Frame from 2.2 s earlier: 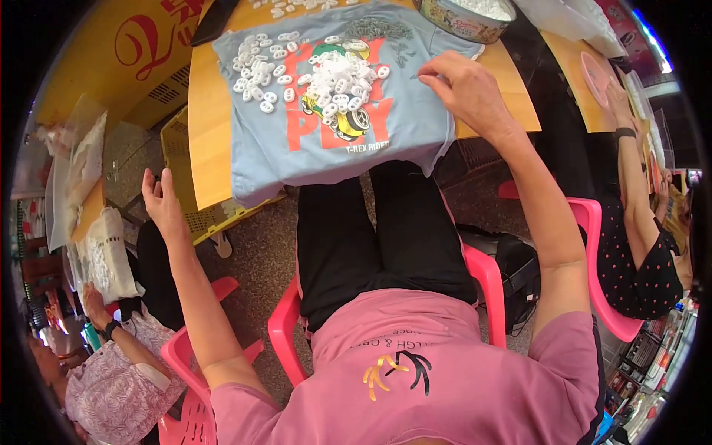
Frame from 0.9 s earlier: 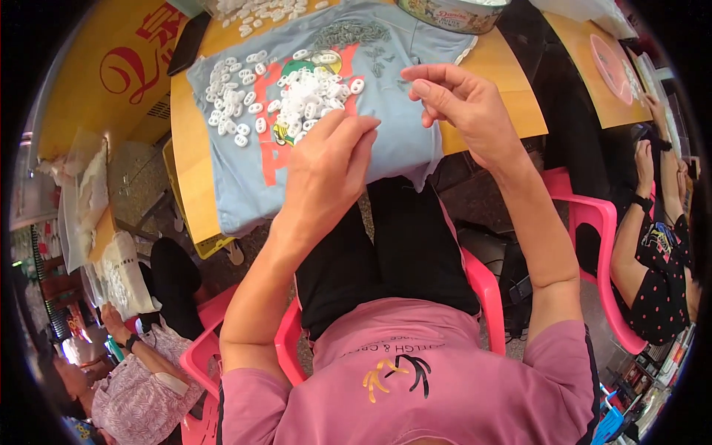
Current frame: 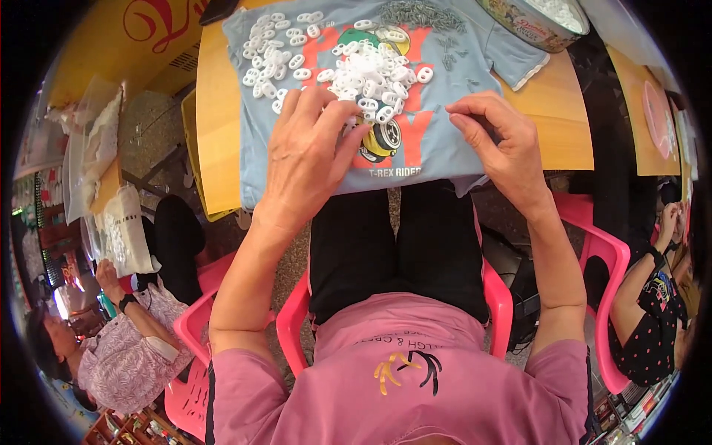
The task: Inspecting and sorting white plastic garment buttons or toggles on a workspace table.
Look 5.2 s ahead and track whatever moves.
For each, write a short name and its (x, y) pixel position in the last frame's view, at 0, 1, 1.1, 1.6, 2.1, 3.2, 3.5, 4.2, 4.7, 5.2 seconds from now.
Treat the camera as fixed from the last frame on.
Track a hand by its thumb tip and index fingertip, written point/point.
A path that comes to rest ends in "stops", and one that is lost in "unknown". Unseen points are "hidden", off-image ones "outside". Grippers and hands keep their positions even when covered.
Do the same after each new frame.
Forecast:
small metal spring: (446, 109) (447, 107) (447, 107) (446, 106) (445, 104) (438, 139) (442, 138) (455, 149) (449, 154) (450, 157)
white plastic toggle insert: hidden hidden hidden hidden (327, 113) (425, 136) (430, 140) (443, 154) (437, 160) (439, 162)
left hand: (359, 129)/(352, 115) (367, 122)/(355, 113) (369, 125)/(353, 115) (356, 122)/(348, 115) (350, 120)/(341, 111) (414, 137)/(419, 110) (421, 149)/(430, 125) (441, 163)/(442, 149) (437, 169)/(439, 154) (438, 171)/(439, 158)
right hand: (462, 121)/(459, 111) (461, 117)/(456, 109) (461, 116)/(456, 108) (460, 114)/(455, 106) (458, 113)/(454, 106) (470, 132)/(453, 126) (476, 130)/(454, 128) (472, 137)/(452, 135) (461, 142)/(445, 142) (459, 147)/(446, 145)

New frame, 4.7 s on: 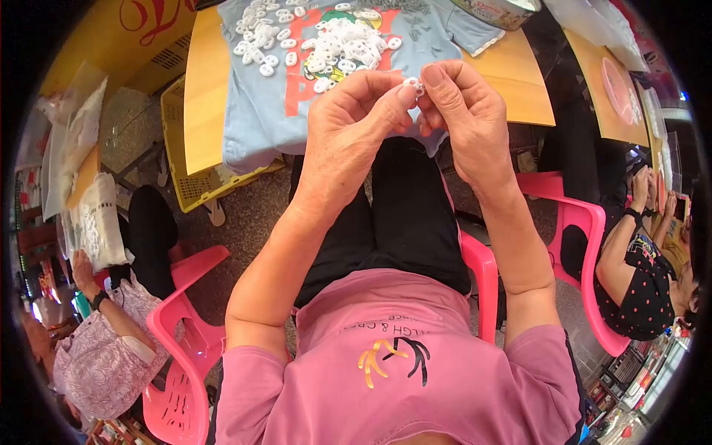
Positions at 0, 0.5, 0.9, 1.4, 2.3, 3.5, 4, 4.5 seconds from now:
small metal spring: (422, 87) (423, 88) (418, 91) (411, 95) hidden (294, 142) (347, 113) (386, 121)
white plastic toggle insert: (413, 87) (414, 87) (401, 79) (400, 92) (395, 128) (287, 148) (338, 118) (372, 129)
white oval two-hole toggle shell: (323, 85) (323, 85) (323, 85) (323, 85) (323, 85) (320, 85) (357, 95) (406, 106)
left hand: (413, 89)/(413, 86) (415, 90)/(414, 89) (405, 86)/(401, 85) (401, 91)/(402, 95) (393, 127)/(390, 134) (285, 151)/(289, 148) (337, 126)/(342, 117) (366, 132)/(375, 128)
right hand: (431, 74)/(418, 80) (430, 76)/(419, 81) (415, 70)/(407, 77) (429, 85)/(423, 84) (408, 125)/(416, 122) (328, 83)/(325, 69) (361, 103)/(350, 86) (413, 98)/(384, 88)

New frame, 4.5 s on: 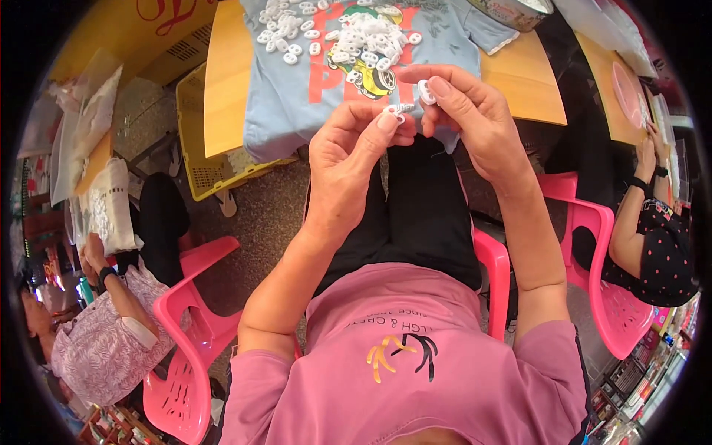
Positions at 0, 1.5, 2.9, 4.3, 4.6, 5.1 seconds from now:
small metal spring: (406, 107) (412, 123) hidden hidden hidden hidden
white plastic toggle insert: (393, 113) (401, 130) (386, 118) hidden hidden (396, 130)
white oval two-hole toggle shell: (426, 92) (421, 122) (398, 114) (430, 135) (423, 134) (410, 125)
left hand: (387, 116)/(395, 113) (397, 129)/(404, 129) (389, 123)/(389, 121) (428, 148)/(452, 131) (421, 144)/(451, 133) (385, 104)/(438, 102)
right hand: (432, 86)/(404, 77) (436, 110)/(423, 98) (410, 121)/(403, 97) (447, 139)/(443, 72) (440, 142)/(441, 78) (429, 128)/(436, 70)

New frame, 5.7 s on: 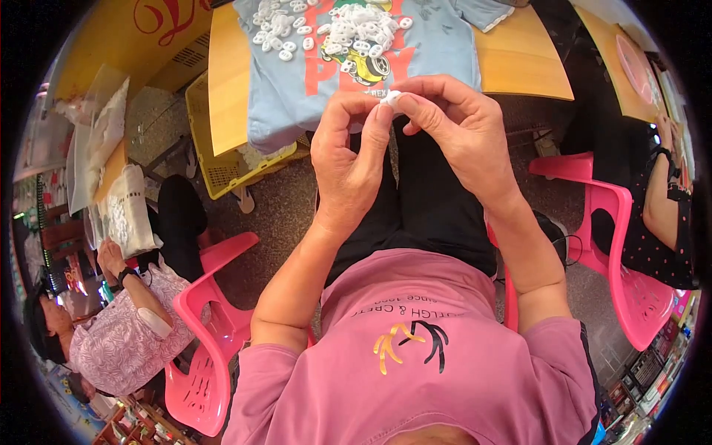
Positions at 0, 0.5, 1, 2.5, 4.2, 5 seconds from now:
white plastic toggle insert: (386, 100) (392, 94) (370, 90) (374, 96) (382, 114) (397, 111)
white oval two-hole toggle shell: (394, 99) (402, 90) (420, 70) (423, 58) (416, 55) (416, 55)
left hand: (384, 109)/(381, 107) (391, 98)/(392, 103) (372, 96)/(371, 100) (370, 96)/(374, 98) (384, 115)/(385, 120) (393, 112)/(393, 114)
right hand: (408, 100)/(397, 85) (409, 90)/(400, 84) (419, 77)/(411, 73) (429, 48)/(430, 38) (391, 103)/(390, 113) (408, 105)/(409, 106)

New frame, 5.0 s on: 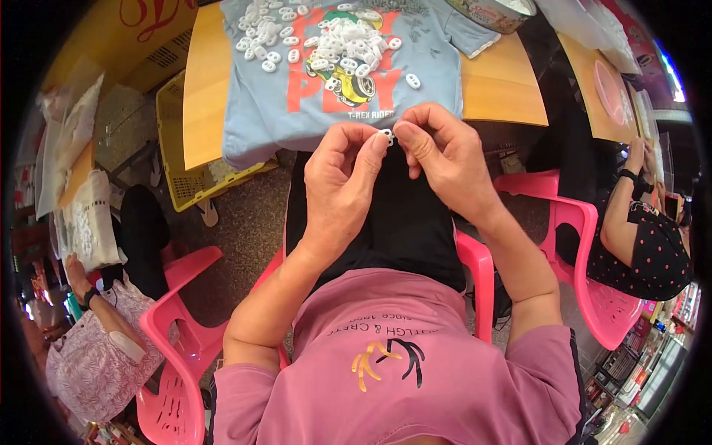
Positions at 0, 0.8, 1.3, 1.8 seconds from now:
white plastic toggle insert: (386, 137) (368, 112) stops
white oval two-hole toggle shell: (413, 81) (408, 79) (408, 85) (390, 105)
left hand: (383, 138)/(380, 139) (364, 116)/(364, 118) stops
right hand: (398, 131)/(397, 132) (415, 82)/(416, 72) (413, 84)/(417, 73) (403, 100)/(395, 91)

